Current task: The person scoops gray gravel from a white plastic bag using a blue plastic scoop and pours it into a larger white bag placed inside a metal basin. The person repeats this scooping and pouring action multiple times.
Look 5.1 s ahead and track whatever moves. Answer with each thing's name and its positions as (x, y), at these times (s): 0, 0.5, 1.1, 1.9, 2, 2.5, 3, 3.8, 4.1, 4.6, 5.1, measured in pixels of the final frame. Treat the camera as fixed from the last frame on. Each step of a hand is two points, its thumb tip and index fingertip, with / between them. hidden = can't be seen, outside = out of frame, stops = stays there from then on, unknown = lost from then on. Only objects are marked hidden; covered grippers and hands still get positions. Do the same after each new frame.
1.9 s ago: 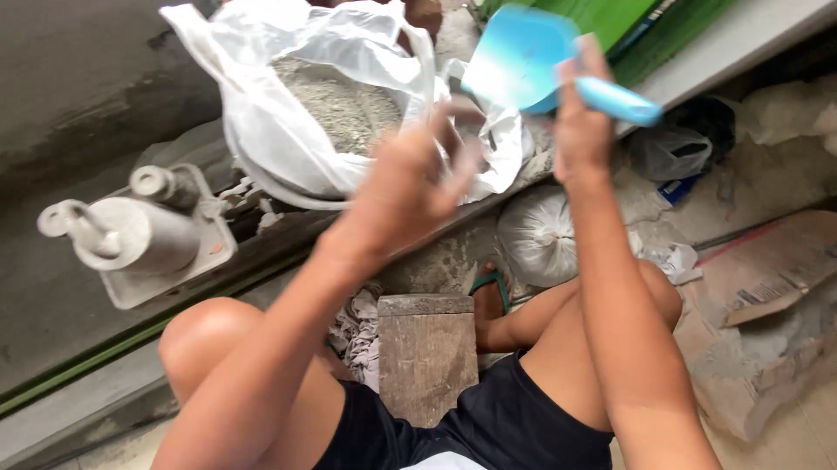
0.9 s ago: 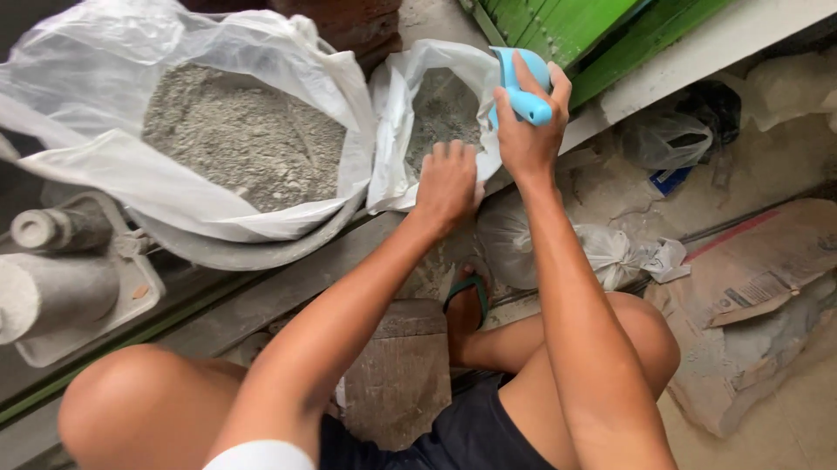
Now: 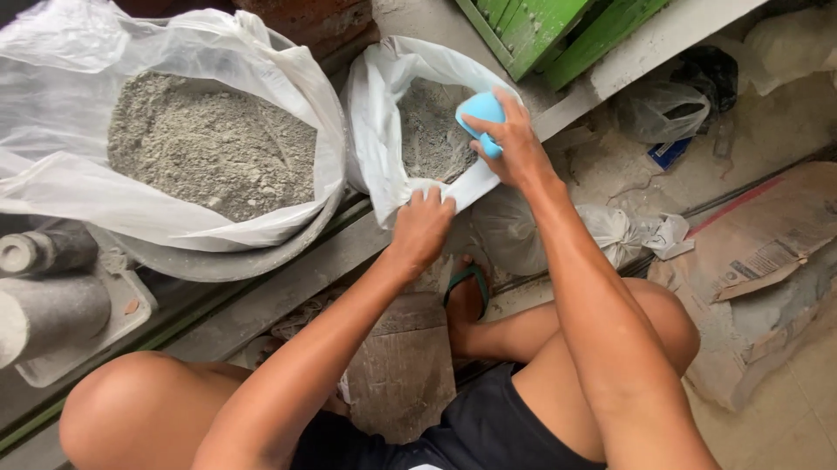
blue plastic scoop: (481, 117) (448, 154) (439, 160) (447, 137) (450, 131) (443, 127) (479, 108) (438, 69) (320, 100) (216, 146) (149, 223)
small white plastic bag of gravel: (425, 128) (413, 124) (424, 134) (418, 123) (418, 121) (421, 127) (419, 152) (408, 189) stops
large white plastic bag of gravel: (190, 137) (190, 137) (190, 137) (190, 137) (190, 137) (190, 137) (190, 137) (190, 137) (190, 137) (117, 190) (123, 190)
left hand: (431, 220)/(442, 208) (454, 228)/(455, 227) (428, 212)/(416, 213) (417, 194)/(411, 177) (416, 196)/(408, 179) (405, 199)/(405, 183) (368, 198)/(363, 188) (124, 160)/outside (54, 160)/outside outside outside
right hand: (476, 143)/(463, 121) (444, 162)/(443, 134) (414, 174)/(416, 146) (411, 133)/(416, 109) (419, 127)/(423, 105) (445, 117)/(456, 104) (520, 114)/(524, 105) (556, 119)/(510, 72) (426, 147)/(397, 81) (254, 151)/(260, 71) (205, 254)/(141, 209)

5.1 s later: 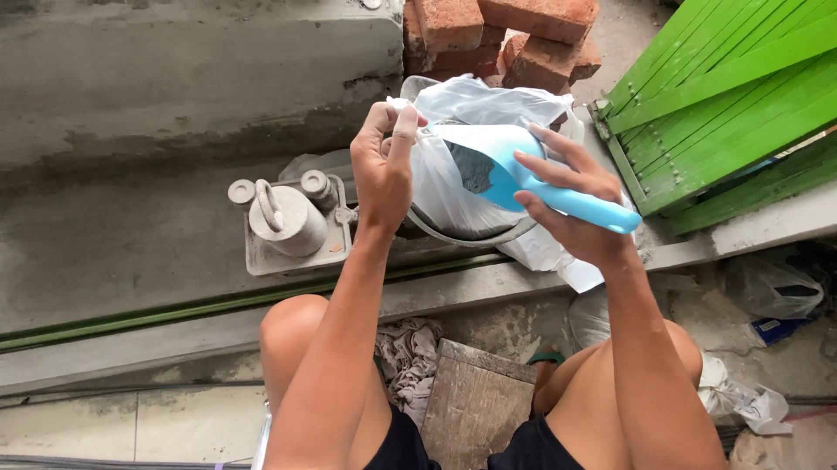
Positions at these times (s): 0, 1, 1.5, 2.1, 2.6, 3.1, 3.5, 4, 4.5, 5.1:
blue plastic scoop: (510, 167) (533, 162) (525, 175) (533, 170) (633, 125) (625, 209) (570, 204) (578, 194) (595, 214) (594, 213)
small white plastic bag of gravel: (549, 248) (549, 248) (549, 248) (549, 248) (549, 248) (549, 248) (594, 203) (601, 196) (593, 190) (585, 191)
large white plastic bag of gravel: (477, 154) (474, 161) (475, 150) (472, 158) (485, 170) stops
left hand: (412, 112)/(425, 128) (395, 124)/(372, 119) (494, 193)/(463, 210) (495, 193)/(477, 224) (613, 273)/(564, 304) (572, 279)/(522, 293) (566, 245)/(554, 248) (567, 241)/(562, 258) (582, 237)/(571, 255) (570, 243)/(562, 258)
right hand: (519, 195)/(519, 158) (536, 199)/(533, 159) (544, 188)/(536, 152) (553, 194)/(542, 165) (732, 167)/(694, 137) (660, 211)/(661, 199) (571, 207)/(580, 190) (567, 200)/(574, 183) (584, 206)/(587, 194) (587, 205)/(590, 198)

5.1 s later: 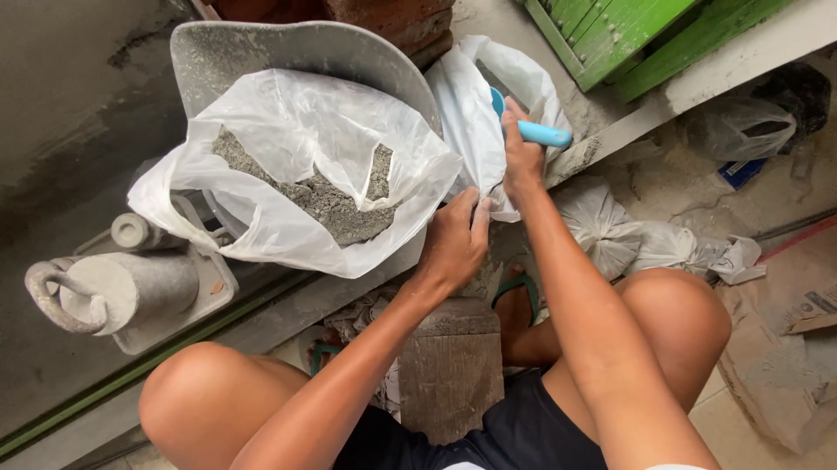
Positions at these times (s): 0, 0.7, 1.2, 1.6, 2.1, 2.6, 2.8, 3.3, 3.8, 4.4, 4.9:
blue plastic scoop: (521, 123) (522, 120) (587, 112) (654, 88) (577, 90) (548, 82) (540, 84) (513, 66) (531, 73) (431, 178) (401, 140)
small white plastic bag of gravel: (489, 124) (491, 134) (510, 151) (485, 205) stops
large white plastic bag of gravel: (303, 175) (303, 175) (303, 175) (303, 175) (310, 168) (319, 165) (318, 159) (323, 152) (326, 160) (301, 160) (309, 151)
left hand: (487, 200)/(484, 218) (476, 194)/(478, 213) (502, 189)/(512, 218) (526, 175)/(515, 134) (375, 215)/(379, 176) (365, 163)/(358, 128) (376, 188)/(379, 151) (381, 189)/(385, 186) (318, 22)/outside (270, 202)/(208, 164) (187, 119)/(200, 157)
right hand: (509, 116)/(513, 103) (557, 116)/(550, 117) (647, 126)/(631, 118) (791, 122)/(726, 117) (732, 124)/(654, 93) (713, 119)/(629, 86) (709, 114)/(622, 84) (665, 97)/(595, 77) (709, 128)/(609, 86) (552, 146)/(486, 130) (476, 132)/(442, 78)

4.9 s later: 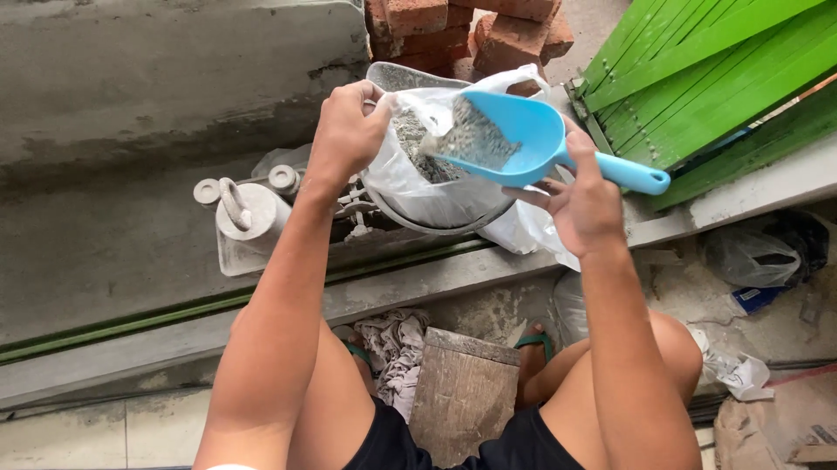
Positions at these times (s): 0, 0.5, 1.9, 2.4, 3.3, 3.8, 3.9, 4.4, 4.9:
blue plastic scoop: (517, 141) (493, 130) (516, 141) (516, 140) (651, 137) (580, 211) (584, 214) (592, 194) (540, 179)
small white plastic bag of gravel: (530, 227) (530, 227) (530, 227) (530, 227) (530, 227) (556, 190) (556, 194) (559, 185) (556, 183)
left hand: (394, 96)/(389, 120) (380, 74)/(383, 43) (367, 76)/(362, 51) (358, 60)/(366, 55) (578, 222)/(592, 193) (553, 246)/(538, 206) (551, 242)/(528, 221) (533, 234)/(515, 231) (530, 209)/(514, 225)
right hand: (572, 138)/(550, 113) (531, 138)/(533, 108) (548, 164)/(553, 124) (558, 158)/(560, 115) (713, 175)/(712, 152) (578, 208)/(590, 193) (573, 215)/(590, 200) (575, 200)/(588, 183) (537, 188)/(545, 168)

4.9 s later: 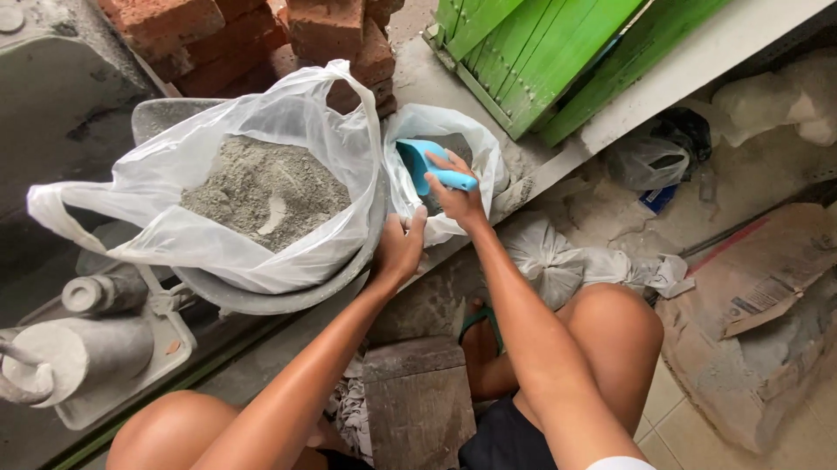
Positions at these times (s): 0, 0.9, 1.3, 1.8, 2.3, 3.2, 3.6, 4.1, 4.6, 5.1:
blue plastic scoop: (426, 164) (447, 173) (470, 182) (492, 186) (501, 197) (531, 152) (547, 109) (414, 146) (354, 195) (284, 258)
small white plastic bag of gravel: (442, 170) (447, 178) (452, 171) (455, 176) (441, 179) (456, 204) (429, 255) stops
large white plastic bag of gravel: (255, 189) (255, 189) (255, 189) (255, 189) (255, 189) (255, 189) (255, 189) (270, 210) (268, 197) (250, 222)
left hand: (423, 210)/(415, 228) (431, 205)/(425, 212) (442, 182)/(440, 188) (459, 174)/(452, 176) (473, 184)/(462, 183) (469, 210)/(426, 181) (450, 221)/(425, 178) (230, 217)/(198, 168) (166, 220)/(165, 240) (78, 209)/(138, 242)
right hand: (427, 175)/(428, 151) (464, 171)/(466, 157) (466, 187)/(465, 166) (461, 193)/(457, 176) (477, 199)/(473, 209) (597, 155)/(578, 141) (656, 118)/(601, 102) (519, 162)/(482, 105) (390, 200)/(392, 144) (318, 301)/(294, 250)

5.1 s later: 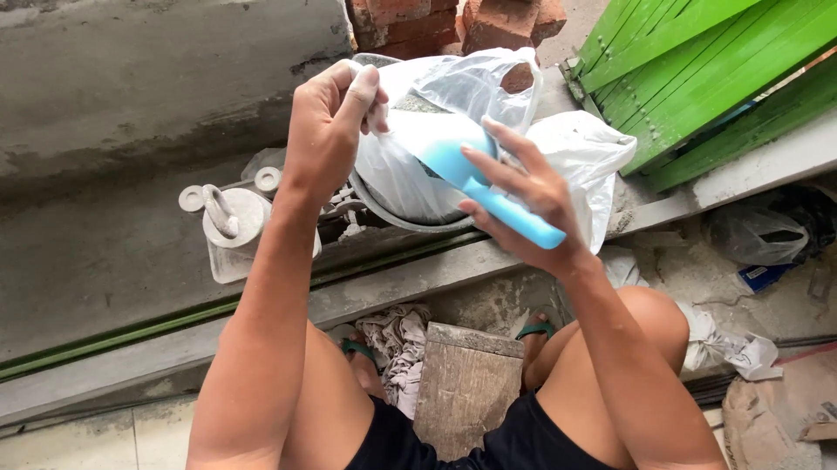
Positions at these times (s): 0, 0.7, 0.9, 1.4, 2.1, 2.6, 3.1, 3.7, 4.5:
blue plastic scoop: (458, 159) (504, 119) (489, 124) (486, 135) (485, 131) (488, 128) (661, 103) (636, 185) (622, 185)
small white plastic bag of gravel: (575, 163) (575, 163) (575, 163) (575, 163) (575, 163) (575, 163) (575, 163) (557, 168) (614, 165)
left hand: (375, 71)/(387, 108) (453, 206)/(448, 164) (416, 202)/(417, 172) (433, 211)/(427, 215) (387, 86)/(329, 64) (369, 74)/(366, 84) (479, 127)/(491, 126) (606, 184)/(598, 139) (581, 180)/(587, 153)
right hand: (465, 204)/(471, 153) (497, 162)/(507, 114) (490, 155)/(506, 106) (493, 160)/(501, 109) (488, 175)/(488, 136) (494, 171)/(487, 144) (726, 138)/(690, 125) (651, 187)/(669, 169) (600, 191)/(615, 169)

